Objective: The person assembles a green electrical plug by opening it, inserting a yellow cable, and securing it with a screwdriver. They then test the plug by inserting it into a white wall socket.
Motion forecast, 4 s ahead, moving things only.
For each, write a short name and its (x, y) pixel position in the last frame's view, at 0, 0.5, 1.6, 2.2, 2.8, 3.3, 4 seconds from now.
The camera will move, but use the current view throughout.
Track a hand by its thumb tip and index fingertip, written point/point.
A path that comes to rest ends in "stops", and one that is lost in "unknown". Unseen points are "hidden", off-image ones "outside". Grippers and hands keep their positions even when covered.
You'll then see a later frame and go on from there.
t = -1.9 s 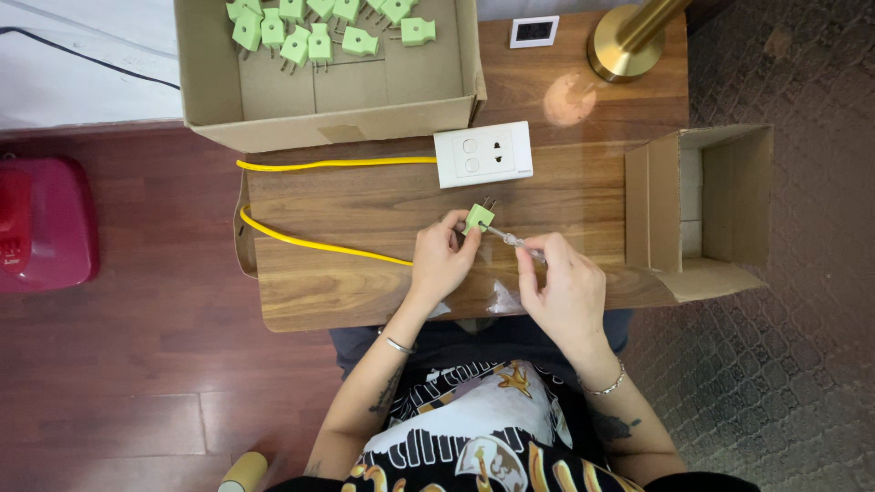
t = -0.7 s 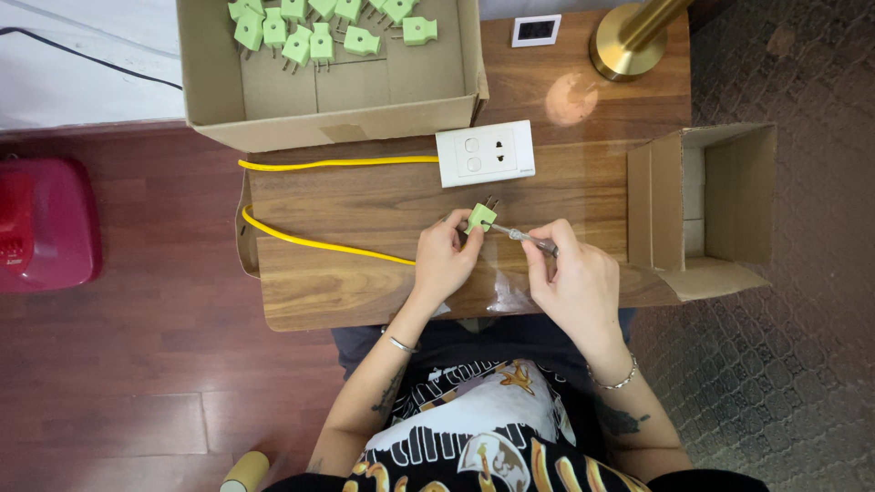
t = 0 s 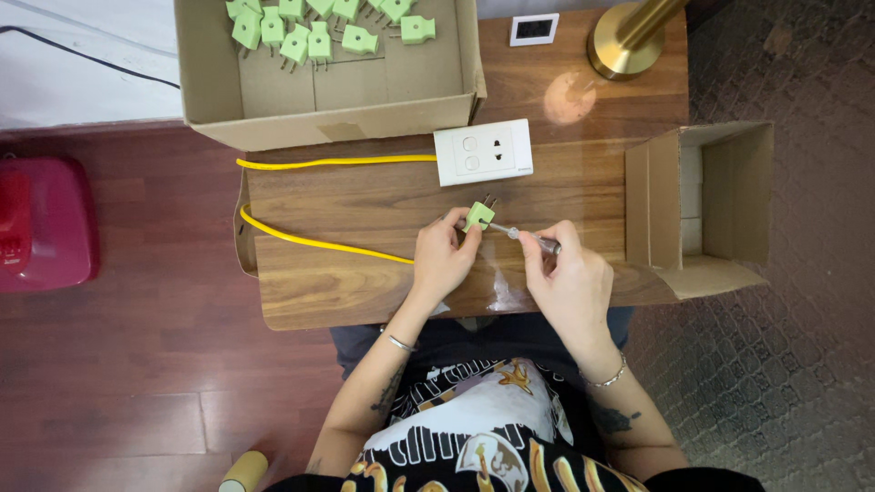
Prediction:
green electrical plug: (480, 216) (481, 215) (482, 215) (486, 215) (488, 203) (522, 136) (508, 147)
clear-handled screwdriver: (522, 236) (567, 215) (571, 177) stops
yellow cable: (343, 247) (344, 248) (344, 245) (346, 243) (356, 224) (382, 175) (378, 178)
left hand: (475, 230)/(475, 218) (476, 231)/(475, 220) (475, 231)/(475, 219) (480, 229)/(480, 216) (487, 218)/(480, 198) (475, 192)/(464, 179) (485, 175)/(455, 139)
right hand: (524, 239)/(542, 244) (571, 219)/(588, 225) (566, 195)/(580, 196) (522, 228)/(519, 216) (498, 200)/(485, 191) (515, 145)/(524, 124) (495, 158)/(510, 136)

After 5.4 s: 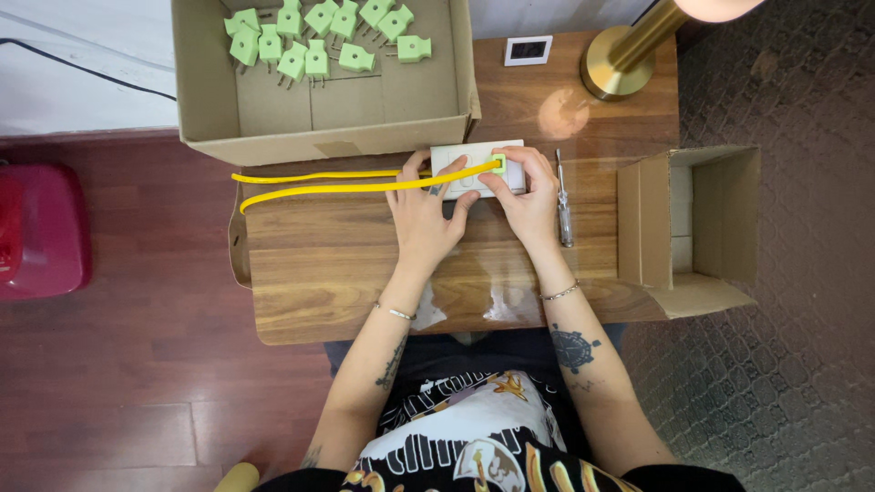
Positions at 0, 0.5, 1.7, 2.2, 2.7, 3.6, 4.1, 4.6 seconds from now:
left hand: (477, 192)/(465, 160) (474, 190)/(465, 161) (465, 178)/(462, 160) (463, 179)/(461, 160) (457, 181)/(461, 161) (478, 185)/(459, 160) stops

